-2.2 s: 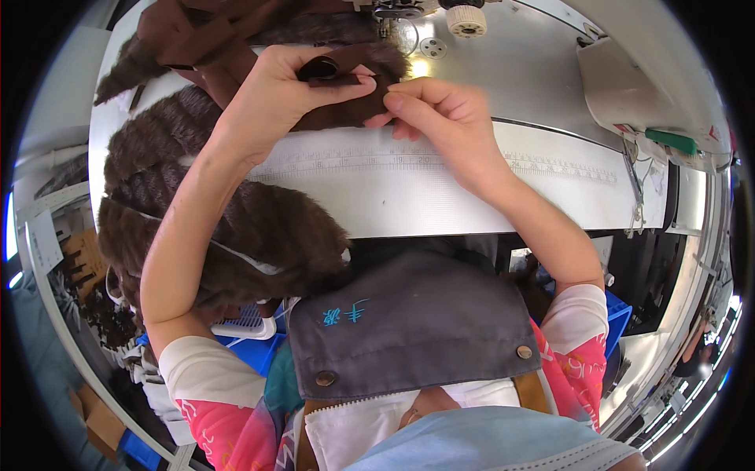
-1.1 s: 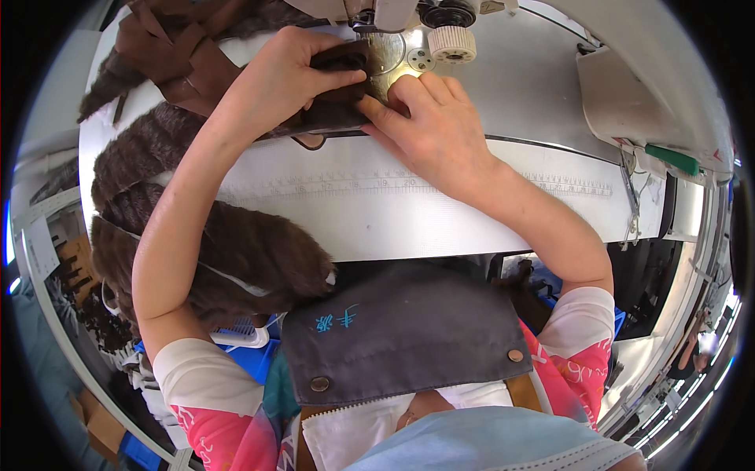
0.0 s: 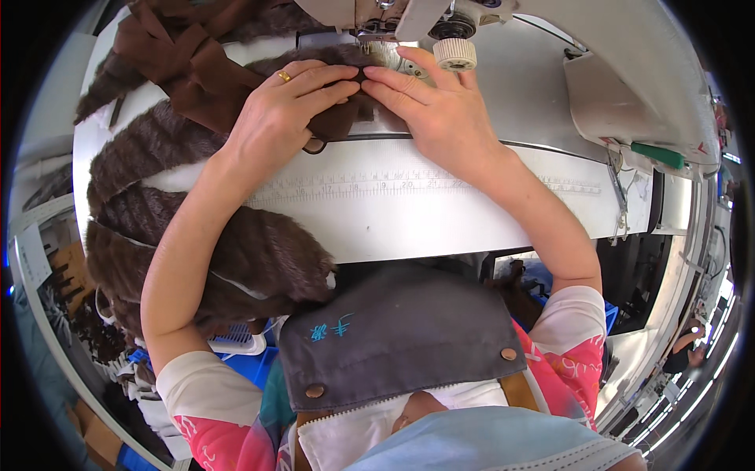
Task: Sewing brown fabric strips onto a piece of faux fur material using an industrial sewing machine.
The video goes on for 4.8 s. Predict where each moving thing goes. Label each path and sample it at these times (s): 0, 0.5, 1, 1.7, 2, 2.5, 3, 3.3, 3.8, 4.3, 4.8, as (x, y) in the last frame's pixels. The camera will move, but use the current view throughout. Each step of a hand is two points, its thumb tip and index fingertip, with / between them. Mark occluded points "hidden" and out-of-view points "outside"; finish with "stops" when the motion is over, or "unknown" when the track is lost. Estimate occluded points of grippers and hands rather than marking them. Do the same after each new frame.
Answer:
dark brown faux fur piece: (177, 135) (174, 116) (173, 115) (175, 107) (174, 104) (144, 121) stops
dark brown faux fur piece: (245, 250) (245, 250) (245, 250) (245, 250) (245, 250) (245, 250) (186, 181) (258, 228) stops
brown fabric strip: (334, 118) (337, 97) (336, 95) (337, 85) (337, 84) hidden hidden hidden hidden hidden hidden
brown fabric strip: hidden hidden hidden hidden hidden hidden (282, 137) (278, 103) (287, 106) (300, 126) (297, 131)
left hand: (309, 114)/(350, 79) (303, 92)/(353, 63) (302, 93)/(345, 65) (301, 88)/(347, 61) (300, 82)/(348, 55) (38, 152)/(51, 162) (272, 136)/(287, 104) (320, 134)/(334, 126) (324, 133)/(327, 117) (322, 138)/(325, 119) (320, 139)/(318, 124)
right hand: (402, 104)/(376, 87) (402, 88)/(377, 71) (400, 93)/(374, 75) (399, 90)/(376, 74) (405, 89)/(384, 73) (383, 213)/(381, 186) (366, 125)/(355, 83) (378, 144)/(372, 128) (350, 130)/(357, 125) (367, 132)/(376, 102) (355, 199)/(353, 171)

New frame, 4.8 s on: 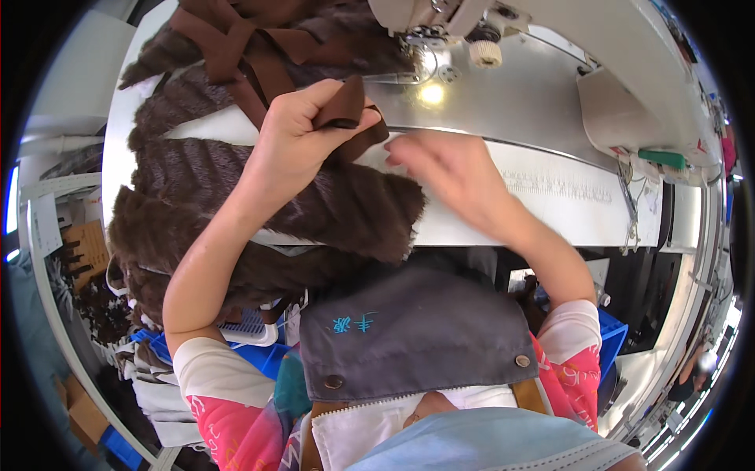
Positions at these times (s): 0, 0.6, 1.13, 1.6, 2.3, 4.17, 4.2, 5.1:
dark brown faux fur piece: (301, 200) (304, 112) (317, 124) (311, 127) (284, 113) (243, 85) (239, 88) (212, 120)
brown fabric strip: (348, 115) (313, 28) (383, 67) (388, 71) (387, 127) (349, 54) (349, 54) hidden
bunch of brown fabric strips: (242, 47) (242, 47) (242, 47) (242, 47) (242, 47) (242, 47) (242, 47) (284, 56)
left hand: (368, 124)/(366, 112) (347, 34)/(356, 27) (401, 86)/(395, 77) (405, 89)/(391, 87) (372, 120)/(393, 99) (277, 50)/(309, 41) (250, 52)/(294, 38) outside
right hand: (394, 180)/(393, 156) (425, 125)/(411, 101) (420, 143)/(418, 119) (420, 144)/(414, 122) (432, 120)/(415, 102) (436, 143)/(429, 101) (420, 151)/(419, 87) (346, 75)/(324, 78)

